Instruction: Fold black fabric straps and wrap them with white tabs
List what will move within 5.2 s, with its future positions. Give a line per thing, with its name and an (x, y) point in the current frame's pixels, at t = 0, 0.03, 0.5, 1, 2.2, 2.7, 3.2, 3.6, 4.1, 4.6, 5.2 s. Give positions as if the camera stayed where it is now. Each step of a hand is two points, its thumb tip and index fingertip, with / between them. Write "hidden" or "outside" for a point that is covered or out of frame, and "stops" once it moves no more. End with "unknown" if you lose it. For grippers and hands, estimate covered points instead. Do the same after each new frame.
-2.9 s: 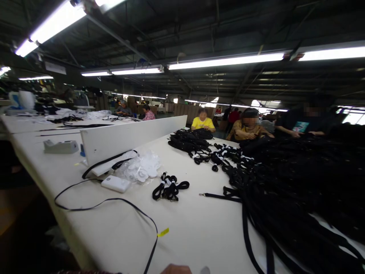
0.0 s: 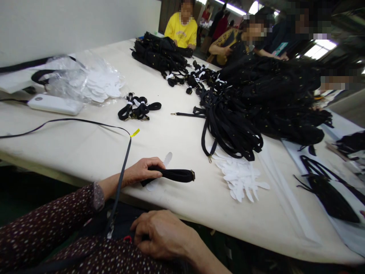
black fabric strap: (168, 174) (168, 174) (169, 174) (169, 175) (175, 168) (176, 172) (169, 156) (166, 156) (165, 154) (167, 158) (168, 160)
white tab: (165, 163) (165, 163) (165, 163) (165, 163) (165, 163) (165, 163) (173, 177) (171, 172) (194, 159) (187, 169) (182, 172)
left hand: (162, 174)/(164, 171) (162, 174)/(164, 171) (162, 174)/(165, 171) (162, 175)/(165, 171) (170, 171)/(171, 169) (172, 174)/(174, 172) (167, 159)/(170, 157) (165, 159)/(169, 159) (164, 159)/(169, 157) (167, 161)/(170, 159) (169, 162)/(171, 160)
right hand: (141, 243)/(137, 247) (141, 243)/(136, 248) (142, 211)/(141, 211) (142, 211)/(139, 213) (183, 209)/(180, 207) (180, 169)/(177, 164) (182, 179)/(173, 168) (175, 173)/(169, 171) (196, 166)/(194, 159) (202, 174)/(196, 169) (187, 171)/(184, 171)

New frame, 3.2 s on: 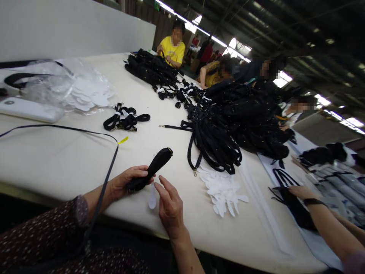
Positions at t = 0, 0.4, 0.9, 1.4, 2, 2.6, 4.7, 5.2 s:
black fabric strap: (151, 170) (148, 171) (146, 169) (149, 173) (150, 175) (147, 173) hidden (154, 183)
white tab: (153, 194) (151, 189) (175, 175) (168, 184) (164, 187) (160, 191) hidden hidden
right hand: (163, 195)/(154, 184) (155, 190)/(149, 188) (177, 181)/(175, 174) (183, 189)/(178, 183) (169, 185)/(166, 185) (170, 187)/(166, 187) unknown

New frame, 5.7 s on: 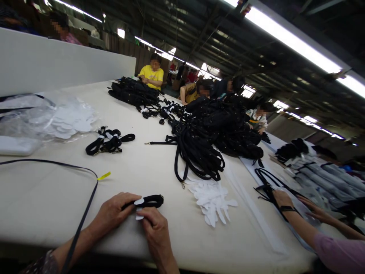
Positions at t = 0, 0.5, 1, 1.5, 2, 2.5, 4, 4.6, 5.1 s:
black fabric strap: (141, 202) (139, 202) (139, 204) (137, 204) (136, 204) (137, 206) (134, 203) stops
white tab: (139, 207) (141, 198) (141, 201) (141, 202) (139, 201) (139, 201) (136, 200) (135, 204) (135, 204)
right hand: (143, 218)/(136, 214) (145, 201)/(140, 200) (143, 200)/(141, 204) (142, 199)/(141, 204) (142, 196)/(141, 201) (143, 200)/(141, 201) (144, 200)/(139, 199) (141, 197)/(140, 199) (143, 201)/(142, 204)

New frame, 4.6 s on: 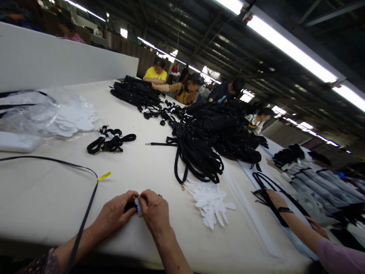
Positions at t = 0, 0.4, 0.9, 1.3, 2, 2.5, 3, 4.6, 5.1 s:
black fabric strap: (135, 204) (137, 204) (141, 209) (143, 227) (143, 203) (126, 146) stops
white tab: (139, 205) (139, 204) (142, 216) (148, 227) (144, 204) (130, 143) stops
left hand: (132, 207)/(138, 197) (137, 204)/(141, 205) (141, 209)/(146, 205) (142, 222)/(148, 217) (141, 208)/(148, 191) (130, 172)/(135, 164) (133, 168)/(137, 160) (135, 168)/(138, 165) (127, 181)/(130, 176)
right hand: (142, 198)/(141, 200) (145, 202)/(143, 204) (146, 237)/(143, 240) (154, 241)/(155, 243) unknown

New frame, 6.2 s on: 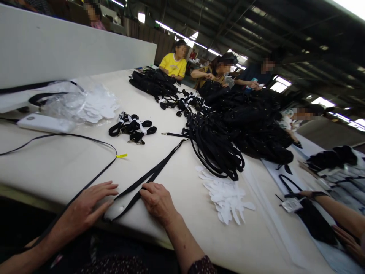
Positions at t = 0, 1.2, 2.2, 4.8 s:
black fabric strap: (144, 181) (151, 174) stops
left hand: (111, 203)/(118, 193) (132, 124)/(134, 126) (148, 130)/(150, 123) (152, 133)/(151, 131)
right hand: (143, 196)/(140, 194) (99, 207)/(110, 198) outside/(67, 247) outside/(22, 234)

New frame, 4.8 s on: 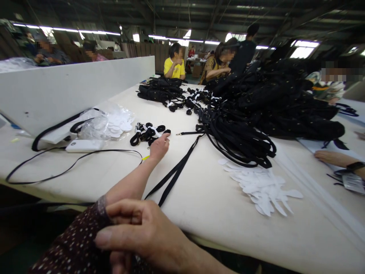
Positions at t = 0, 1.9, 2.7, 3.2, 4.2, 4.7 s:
left hand: (168, 136)/(167, 135) (155, 128)/(156, 129) (183, 152)/(181, 151) (182, 149)/(181, 146) (167, 135)/(169, 131) (159, 196)/(160, 176)
right hand: (85, 264)/(92, 224) (110, 251)/(112, 207) (147, 180)/(151, 182) (149, 173)/(149, 172) (159, 190)/(155, 190) (193, 197)/(189, 198)

